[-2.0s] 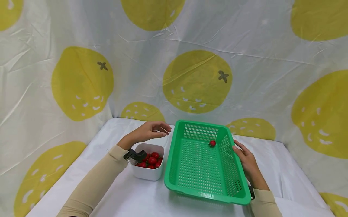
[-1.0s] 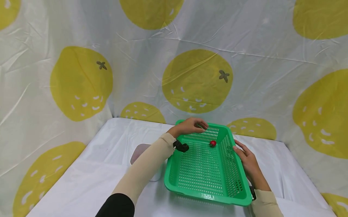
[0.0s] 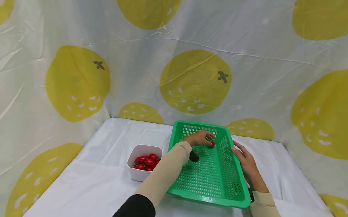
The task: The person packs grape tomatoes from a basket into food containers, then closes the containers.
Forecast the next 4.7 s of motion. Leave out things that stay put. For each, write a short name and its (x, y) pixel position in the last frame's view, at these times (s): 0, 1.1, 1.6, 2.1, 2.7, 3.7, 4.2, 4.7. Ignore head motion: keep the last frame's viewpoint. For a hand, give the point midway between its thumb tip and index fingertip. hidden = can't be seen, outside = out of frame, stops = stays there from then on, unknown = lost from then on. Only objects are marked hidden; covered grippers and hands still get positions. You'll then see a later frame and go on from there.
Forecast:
red grape tomato: (212, 145) (213, 152) (213, 155) (212, 155) (213, 153) (207, 143) (177, 139) (150, 150)
left hand: (218, 142) (219, 152) (218, 154) (217, 156) (218, 153) (212, 144) (182, 139) (154, 151)

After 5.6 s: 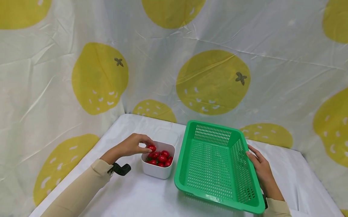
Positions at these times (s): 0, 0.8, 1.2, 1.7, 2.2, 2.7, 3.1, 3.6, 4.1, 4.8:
red grape tomato: (152, 148) (150, 157) stops
left hand: (156, 149) (156, 149) (156, 148) (156, 139) (157, 125) (161, 121) (161, 121) (163, 124) (161, 125) (155, 118)
right hand: (253, 150) (253, 149) (259, 150) (253, 140) (211, 129) (183, 123) (176, 122) (174, 123) (173, 126) (179, 121)

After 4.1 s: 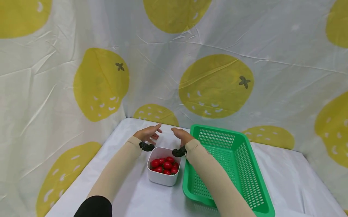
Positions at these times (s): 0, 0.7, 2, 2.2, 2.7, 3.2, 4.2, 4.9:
translucent plastic container lid: (167, 139) (166, 135) (170, 138) (169, 140) (168, 145) (166, 159) (166, 162) (165, 162)
left hand: (164, 130) (158, 123) (160, 128) (158, 130) (156, 140) (154, 152) (155, 158) (157, 156)
right hand: (177, 130) (182, 125) (191, 131) (190, 133) (188, 140) (185, 148) (178, 150) (176, 150)

